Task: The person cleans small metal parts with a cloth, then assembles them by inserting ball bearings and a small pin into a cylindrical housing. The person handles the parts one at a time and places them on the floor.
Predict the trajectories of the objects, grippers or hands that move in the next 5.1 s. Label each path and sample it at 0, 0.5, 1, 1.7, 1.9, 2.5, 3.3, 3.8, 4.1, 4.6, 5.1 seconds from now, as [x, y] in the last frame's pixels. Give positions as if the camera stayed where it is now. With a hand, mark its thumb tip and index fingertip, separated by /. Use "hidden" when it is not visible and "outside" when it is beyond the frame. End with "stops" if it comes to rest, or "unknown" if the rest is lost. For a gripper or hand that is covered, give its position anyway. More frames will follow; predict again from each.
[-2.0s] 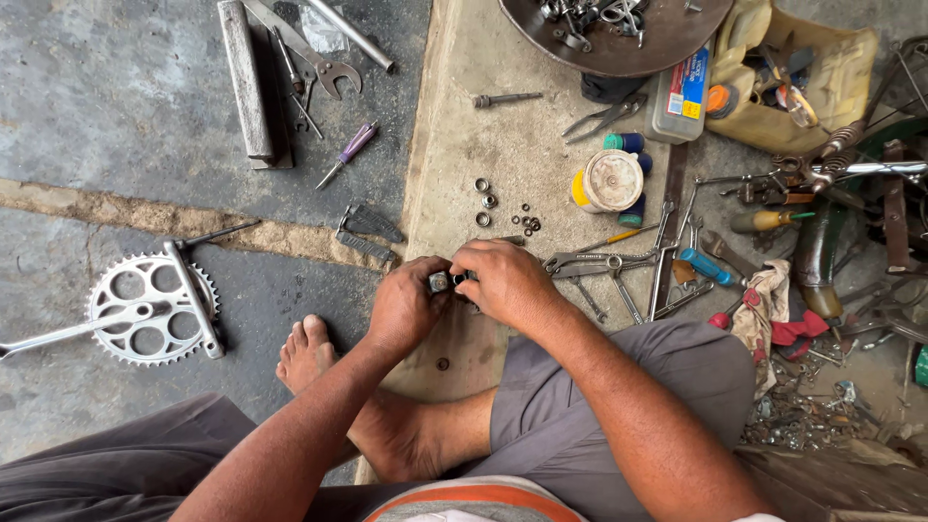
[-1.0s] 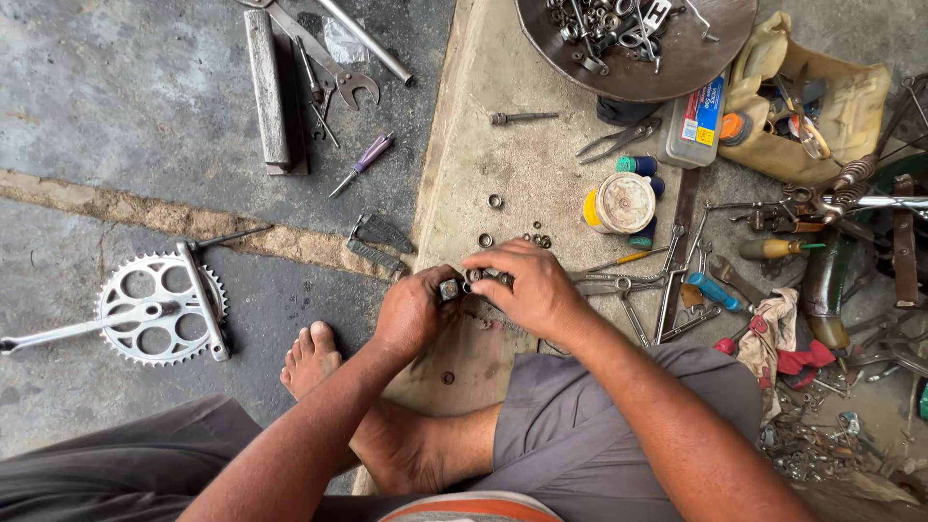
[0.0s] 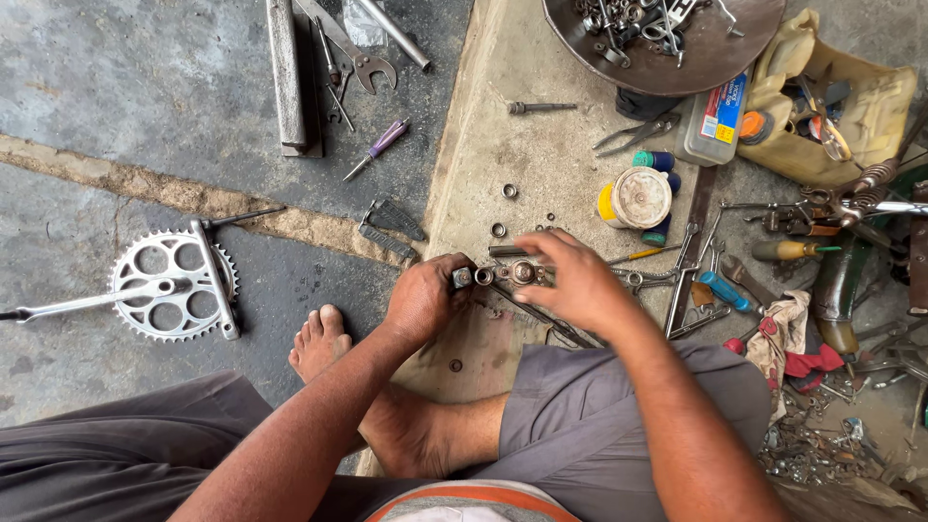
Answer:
black bicycle pedal with metal end plates: [486, 277] [485, 271] [485, 278] [484, 288] [482, 285] stops
right hand: [523, 299]/[522, 247] [531, 247]/[528, 252] [531, 281]/[531, 276] [501, 299]/[511, 275] [498, 292]/[513, 282] [497, 308]/[507, 277] [505, 330]/[507, 283] [507, 324]/[504, 272] [517, 326]/[500, 282] [522, 332]/[494, 286] [495, 324]/[504, 272]

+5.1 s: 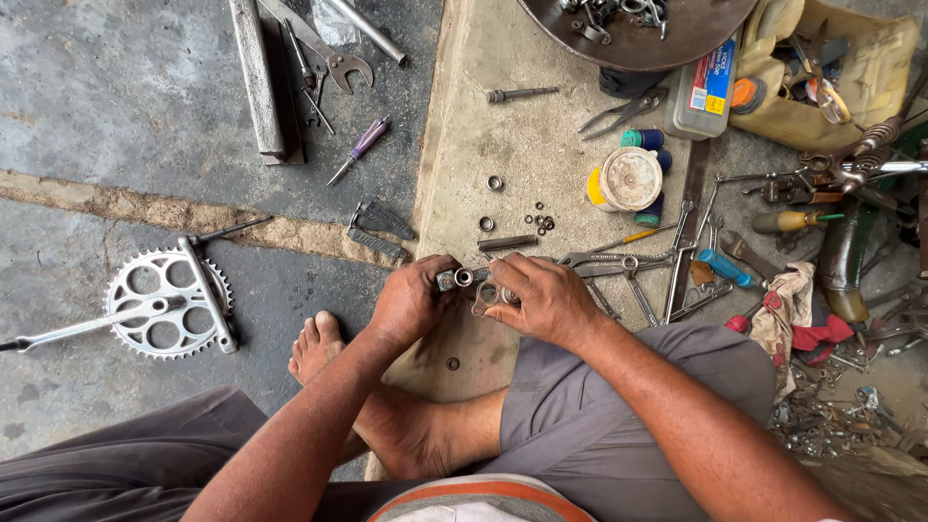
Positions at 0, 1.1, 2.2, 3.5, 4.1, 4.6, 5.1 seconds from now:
black bicycle pedal with metal end plates: [468, 284] [470, 286] [487, 292] [483, 294] [486, 290] [487, 290] [474, 283]
left hand: [458, 294]/[457, 274] [468, 286]/[466, 260] [477, 300]/[483, 277] [471, 304]/[474, 276] [473, 303]/[474, 279] [475, 301]/[473, 278] [459, 288]/[459, 262]
right hand: [490, 318]/[494, 265] [484, 311]/[474, 262] [479, 306]/[495, 276] [471, 308]/[496, 285] [472, 302]/[496, 280] [471, 300]/[498, 282] [487, 289]/[491, 266]

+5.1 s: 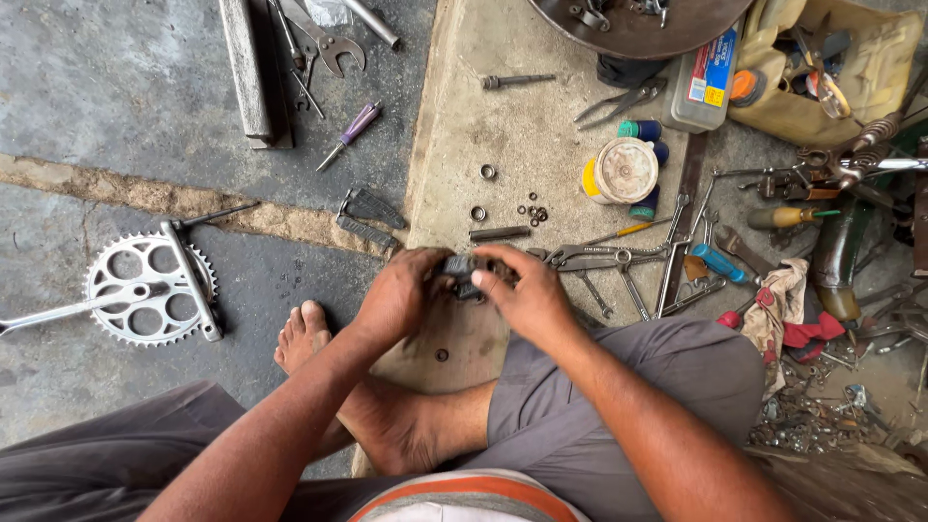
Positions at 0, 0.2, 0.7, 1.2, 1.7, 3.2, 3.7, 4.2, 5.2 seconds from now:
black bicycle pedal with metal end plates: [464, 274] [478, 264] [472, 260] [464, 254] [461, 265] [453, 260] [443, 255] [443, 256] [458, 280]
left hand: [449, 279]/[449, 253] [447, 237]/[457, 237] [453, 241]/[427, 235] [427, 223]/[429, 218] [461, 270]/[416, 238] [441, 245]/[424, 257] [424, 239]/[430, 248] [457, 272]/[412, 222] [478, 319]/[471, 243]
right hand: [478, 280]/[482, 257] [513, 242]/[496, 243] [515, 246]/[484, 250] [509, 256]/[483, 249] [499, 269]/[480, 259] [481, 303]/[477, 232] [475, 319]/[483, 222] [455, 291]/[464, 274] [607, 23]/[604, 2]

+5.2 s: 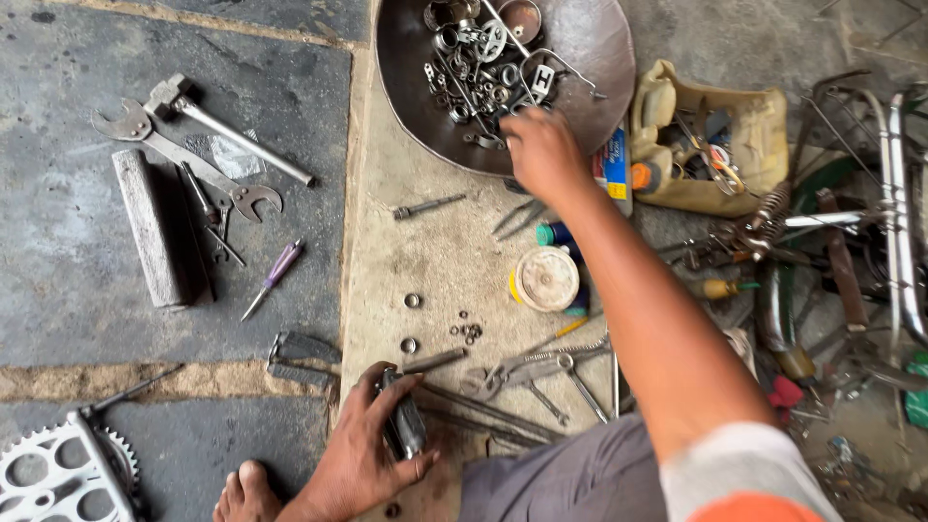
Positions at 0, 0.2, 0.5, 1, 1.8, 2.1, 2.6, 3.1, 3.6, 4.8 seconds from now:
black bicycle pedal with metal end plates: [400, 416] [391, 397] [396, 382] [400, 386] [399, 375] [397, 368] [392, 368] [388, 369] [375, 371] [376, 376]
clear plastic screw box with blue label: [612, 167] [612, 167] [612, 167] [612, 167] [612, 167] [603, 178] [623, 256] [616, 254] [631, 251] [631, 251]
left hand: [428, 455]/[409, 372] [429, 425]/[392, 352] [435, 405]/[389, 339] [438, 410]/[389, 348] [431, 398]/[386, 336] [431, 391]/[385, 330] [428, 392]/[384, 330] [423, 395]/[377, 333] [410, 396]/[364, 335] [413, 400]/[367, 337]
right hand: [504, 141]/[497, 124] [509, 122]/[483, 102] [519, 131]/[511, 129] [514, 121]/[498, 107] [576, 206]/[629, 169] [578, 222]/[637, 173] [623, 306]/[661, 254] [650, 272]/[669, 237] [644, 275]/[637, 263] [641, 279]/[633, 269]

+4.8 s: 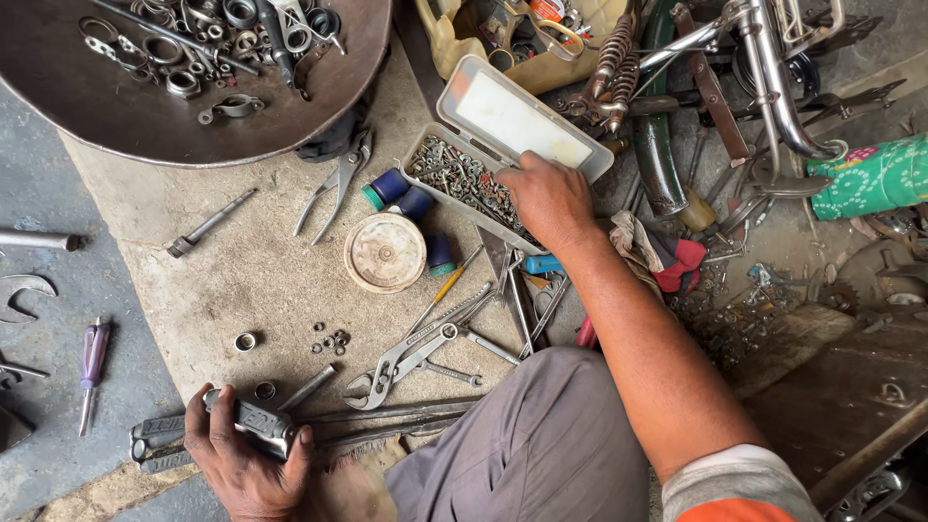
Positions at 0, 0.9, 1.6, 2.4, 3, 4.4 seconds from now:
black bicycle pedal with metal end plates: [254, 425] [254, 426] [254, 426] [254, 427] [258, 423] outside
left hand: [311, 426]/[224, 390] [310, 428]/[222, 393] [309, 430]/[221, 393] [311, 427]/[226, 391] [313, 428]/[227, 390] outside/[234, 486]
right hand: [514, 186]/[501, 178] [532, 195]/[521, 191] [536, 196]/[519, 183] [482, 186]/[460, 163] [470, 162]/[462, 157] [302, 501]/[275, 470]

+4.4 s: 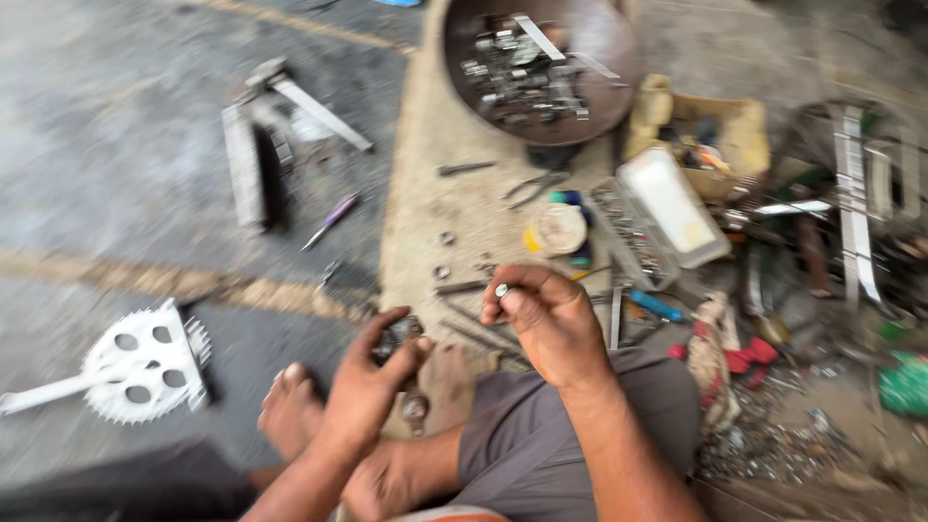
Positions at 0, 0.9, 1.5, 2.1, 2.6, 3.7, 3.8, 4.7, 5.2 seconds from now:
black bicycle pedal with metal end plates: [396, 345] [425, 371] [419, 360] [419, 358] [420, 357] [408, 359] [406, 356] [439, 396] [436, 434]
small silver screw: [502, 291] [446, 376] [453, 370] [457, 370] [474, 362] [461, 392] [464, 391] [438, 368] [463, 371]
left hand: [427, 346]/[410, 313] [459, 396]/[414, 336] [451, 390]/[402, 327] [453, 389]/[400, 318] [457, 386]/[404, 322] [459, 391]/[399, 323] [456, 390]/[399, 324] [458, 402]/[466, 357] [404, 353]/[490, 420]
right hand: [508, 298]/[499, 278] [456, 379]/[451, 363] [460, 370]/[462, 357] [460, 365]/[464, 358] [479, 363]/[478, 356] [468, 390]/[473, 383] [473, 384]/[474, 383] [459, 372]/[448, 361] [472, 372]/[458, 362]

